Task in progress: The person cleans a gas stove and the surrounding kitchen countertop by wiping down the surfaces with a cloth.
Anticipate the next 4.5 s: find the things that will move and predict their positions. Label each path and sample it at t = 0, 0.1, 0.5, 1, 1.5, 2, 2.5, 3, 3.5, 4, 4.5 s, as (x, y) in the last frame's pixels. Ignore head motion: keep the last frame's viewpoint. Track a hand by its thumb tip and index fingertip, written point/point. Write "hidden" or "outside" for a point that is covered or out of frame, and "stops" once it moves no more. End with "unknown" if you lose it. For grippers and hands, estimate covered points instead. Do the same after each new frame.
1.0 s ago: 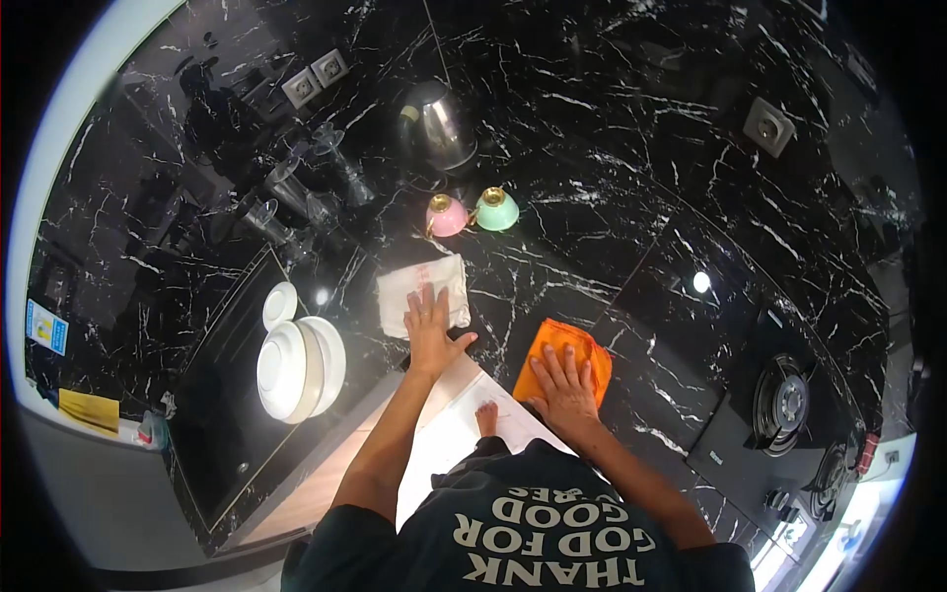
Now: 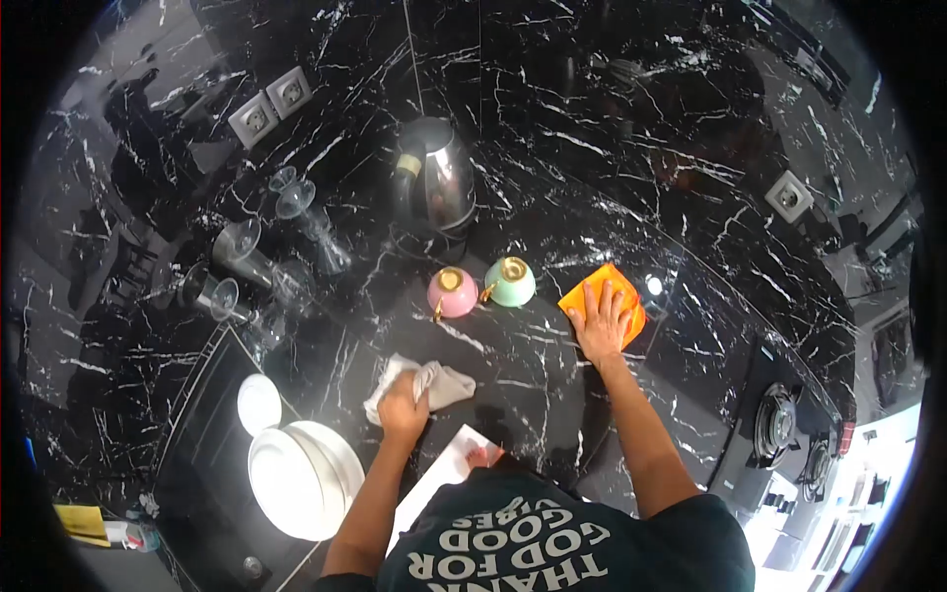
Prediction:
orange cloth: (602, 306) (594, 277) (566, 199) (644, 255) (507, 179) (619, 228) (464, 386) (358, 364) (363, 396) (668, 400) (680, 453)
white cloth: (419, 388) (419, 386) (424, 380) (424, 381) (422, 382) (421, 381) (425, 445) (342, 543) (337, 542) (405, 512) (520, 483)
left hand: (424, 390)/(416, 374) (427, 391)/(419, 375) (428, 388)/(423, 371) (430, 386)/(425, 371) (425, 389)/(422, 373) (429, 386)/(421, 369) (398, 453)/(390, 435) (323, 555)/(315, 541) (316, 551)/(309, 534) (381, 522)/(376, 500) (505, 503)/(495, 476)
right hand: (570, 312)/(589, 284) (562, 282)/(580, 256) (539, 208)/(548, 188) (619, 257)/(627, 238) (484, 192)/(480, 177) (595, 238)/(598, 218) (449, 430)/(430, 404) (347, 393)/(334, 368) (352, 428)/(338, 403) (638, 402)/(654, 378) (650, 468)/(663, 439)

